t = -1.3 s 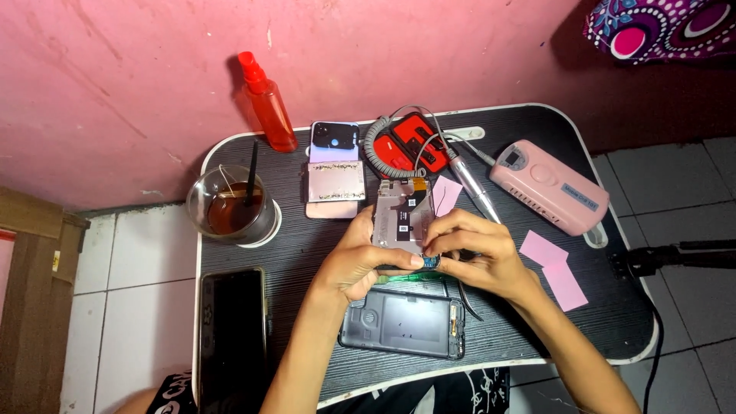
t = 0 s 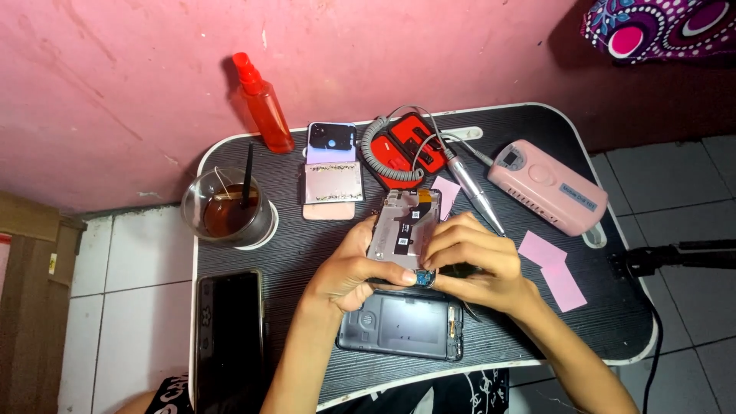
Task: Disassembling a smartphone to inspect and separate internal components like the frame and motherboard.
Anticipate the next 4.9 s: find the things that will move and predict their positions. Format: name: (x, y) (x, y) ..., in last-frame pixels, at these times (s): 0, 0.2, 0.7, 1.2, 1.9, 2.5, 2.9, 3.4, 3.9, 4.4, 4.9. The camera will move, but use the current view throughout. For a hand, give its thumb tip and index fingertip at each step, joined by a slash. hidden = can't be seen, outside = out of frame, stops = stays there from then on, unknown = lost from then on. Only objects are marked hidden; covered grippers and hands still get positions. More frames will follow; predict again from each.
left hand: (419, 276)/(412, 227) (421, 277)/(415, 226) (422, 295)/(408, 218) (419, 289)/(403, 215) (421, 279)/(402, 215) (422, 277)/(402, 213) (419, 277)/(400, 213) (420, 275)/(397, 209) stops
right hand: (415, 273)/(427, 271) (418, 276)/(425, 265) (434, 281)/(426, 272) (438, 277)/(436, 282) (423, 281)/(421, 271) (424, 276)/(423, 275) (423, 272)/(423, 275) (421, 272)/(423, 267) (421, 271)/(423, 269) (424, 270)/(422, 270) (426, 268)/(423, 273)

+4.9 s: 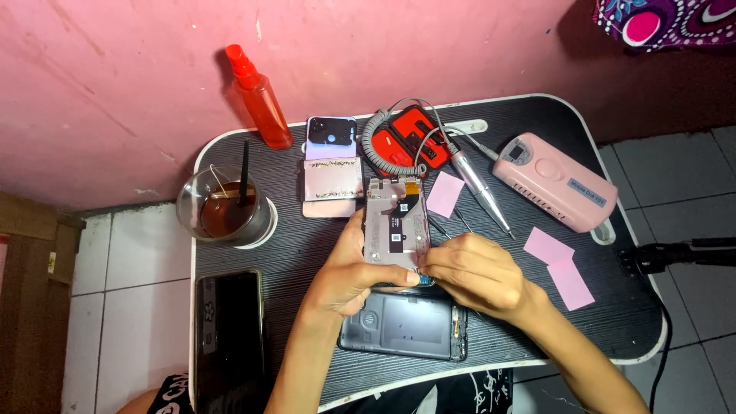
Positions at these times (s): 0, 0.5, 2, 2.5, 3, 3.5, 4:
opened smartphone frame with flex cable: (396, 229) (394, 227) (385, 198) stops
left hand: (419, 275)/(394, 205) (417, 276)/(390, 204) (419, 266)/(364, 173) (419, 266)/(365, 174) (415, 266)/(359, 169) (417, 271)/(367, 173) (419, 267)/(366, 171)
right hand: (427, 268)/(424, 274) (428, 276)/(421, 273) (428, 234)/(432, 200) (425, 231)/(451, 206) (418, 245)/(417, 222) (420, 254)/(417, 205) (425, 252)/(418, 208)

